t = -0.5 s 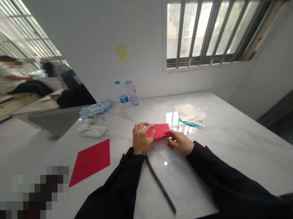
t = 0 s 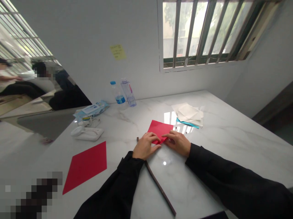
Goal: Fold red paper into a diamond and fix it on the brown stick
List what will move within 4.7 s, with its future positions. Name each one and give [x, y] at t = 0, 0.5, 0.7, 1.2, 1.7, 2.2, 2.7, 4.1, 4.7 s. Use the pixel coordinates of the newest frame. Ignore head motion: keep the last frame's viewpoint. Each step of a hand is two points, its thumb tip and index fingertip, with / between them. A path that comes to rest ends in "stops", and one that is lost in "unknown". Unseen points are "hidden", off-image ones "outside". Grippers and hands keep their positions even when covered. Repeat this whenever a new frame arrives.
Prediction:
red paper square: [160, 131] [162, 132] [165, 136] [164, 137] [165, 138] [165, 141] [165, 141] [162, 141] [162, 140]
left hand: [162, 145]/[161, 143] [158, 144]/[161, 143] [161, 145]/[164, 146] [162, 149]/[161, 151] [161, 149]/[160, 151] [162, 145]/[162, 144] [160, 144]/[167, 137] [149, 143]/[157, 136] [148, 142]/[155, 141]
right hand: [167, 141]/[162, 137] [179, 128]/[176, 124] [181, 124]/[177, 122] [170, 130]/[164, 122] [168, 131]/[163, 127] [168, 135]/[162, 135] [169, 137]/[163, 134] [171, 130]/[172, 126] [181, 128]/[180, 129]

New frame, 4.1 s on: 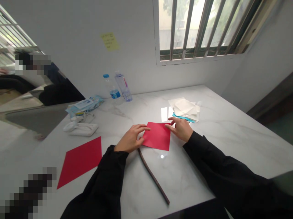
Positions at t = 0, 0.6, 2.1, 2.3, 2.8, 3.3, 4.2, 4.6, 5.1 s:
red paper square: [157, 136] [158, 135] [163, 142] [162, 136] stops
left hand: [143, 138]/[152, 131] [143, 137]/[150, 136] [153, 145]/[155, 144] [155, 144]/[157, 144] [154, 145]/[156, 144] [156, 146]/[155, 145] [159, 140]/[158, 133] [160, 138]/[156, 138] [159, 139]/[158, 138]
right hand: [166, 125]/[168, 121] [177, 123]/[176, 124] [167, 131]/[163, 126] [167, 132]/[162, 129] [165, 127]/[162, 128] [164, 126]/[164, 127] [162, 131]/[157, 126] [162, 130]/[158, 127] [163, 131]/[159, 129]

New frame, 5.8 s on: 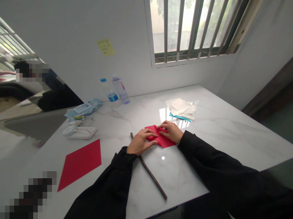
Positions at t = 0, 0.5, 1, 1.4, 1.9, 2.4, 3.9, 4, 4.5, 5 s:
left hand: [158, 142]/[158, 138] [158, 140]/[157, 137] [156, 142]/[160, 138] [154, 140]/[160, 139] [154, 140]/[160, 140] [154, 141]/[160, 140] [158, 158]/[163, 148] [158, 158]/[163, 148] [154, 142]/[154, 142] [154, 141]/[155, 136]

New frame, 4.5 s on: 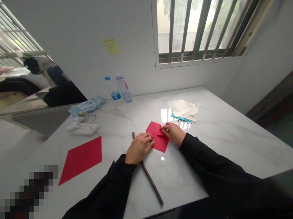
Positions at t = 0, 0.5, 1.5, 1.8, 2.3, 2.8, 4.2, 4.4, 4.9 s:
left hand: [154, 142]/[154, 142] [154, 141]/[156, 136] [155, 140]/[158, 137] [155, 140]/[158, 137] [155, 139]/[159, 137] [154, 140]/[159, 136] stops
right hand: [162, 130]/[160, 131] [161, 133]/[160, 130] [161, 132]/[160, 129] [161, 132]/[160, 129] [161, 132]/[160, 129] [161, 132]/[160, 129] [161, 132]/[160, 129] [161, 131]/[160, 129] [163, 130]/[161, 125]

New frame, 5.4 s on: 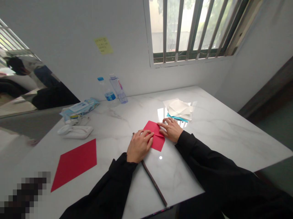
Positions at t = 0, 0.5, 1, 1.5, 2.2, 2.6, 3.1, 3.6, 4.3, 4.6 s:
left hand: [152, 138]/[155, 135] [152, 138]/[154, 135] [151, 138]/[154, 136] [152, 141]/[155, 138] [153, 143]/[153, 135] [154, 144]/[152, 137] [154, 145]/[154, 136] [154, 143]/[155, 136] [154, 141]/[155, 136] [155, 144]/[155, 136]
right hand: [160, 130]/[158, 124] [161, 137]/[158, 128] [162, 142]/[159, 126] [158, 141]/[154, 140] [158, 144]/[156, 141] [158, 144]/[156, 140] [160, 146]/[160, 142] [161, 145]/[159, 141] [158, 140]/[160, 140] [159, 140]/[159, 139]

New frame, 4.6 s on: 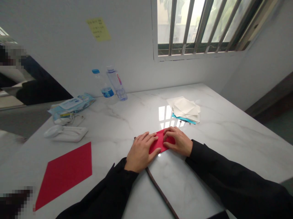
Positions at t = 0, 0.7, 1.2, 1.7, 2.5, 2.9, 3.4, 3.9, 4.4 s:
red paper square: [160, 141] [160, 140] [161, 140] [159, 142] [160, 142] [160, 141] [158, 139] [158, 139] [157, 134]
brown stick: [154, 183] [154, 183] [154, 183] [154, 183] [154, 183] [154, 183] [154, 183] [148, 186] [138, 164]
left hand: [160, 148]/[159, 139] [160, 147]/[159, 140] [159, 147]/[159, 136] [161, 151]/[159, 136] [160, 151]/[157, 136] [159, 152]/[156, 136] [152, 155]/[151, 138] [133, 148]/[130, 146] [123, 134]/[125, 132]
right hand: [165, 144]/[164, 143] [166, 142]/[162, 142] [166, 142]/[163, 141] [165, 143]/[161, 141] [164, 146]/[158, 135] [168, 145]/[161, 135] [169, 140]/[163, 135] [172, 134]/[165, 140] [163, 139]/[162, 136]

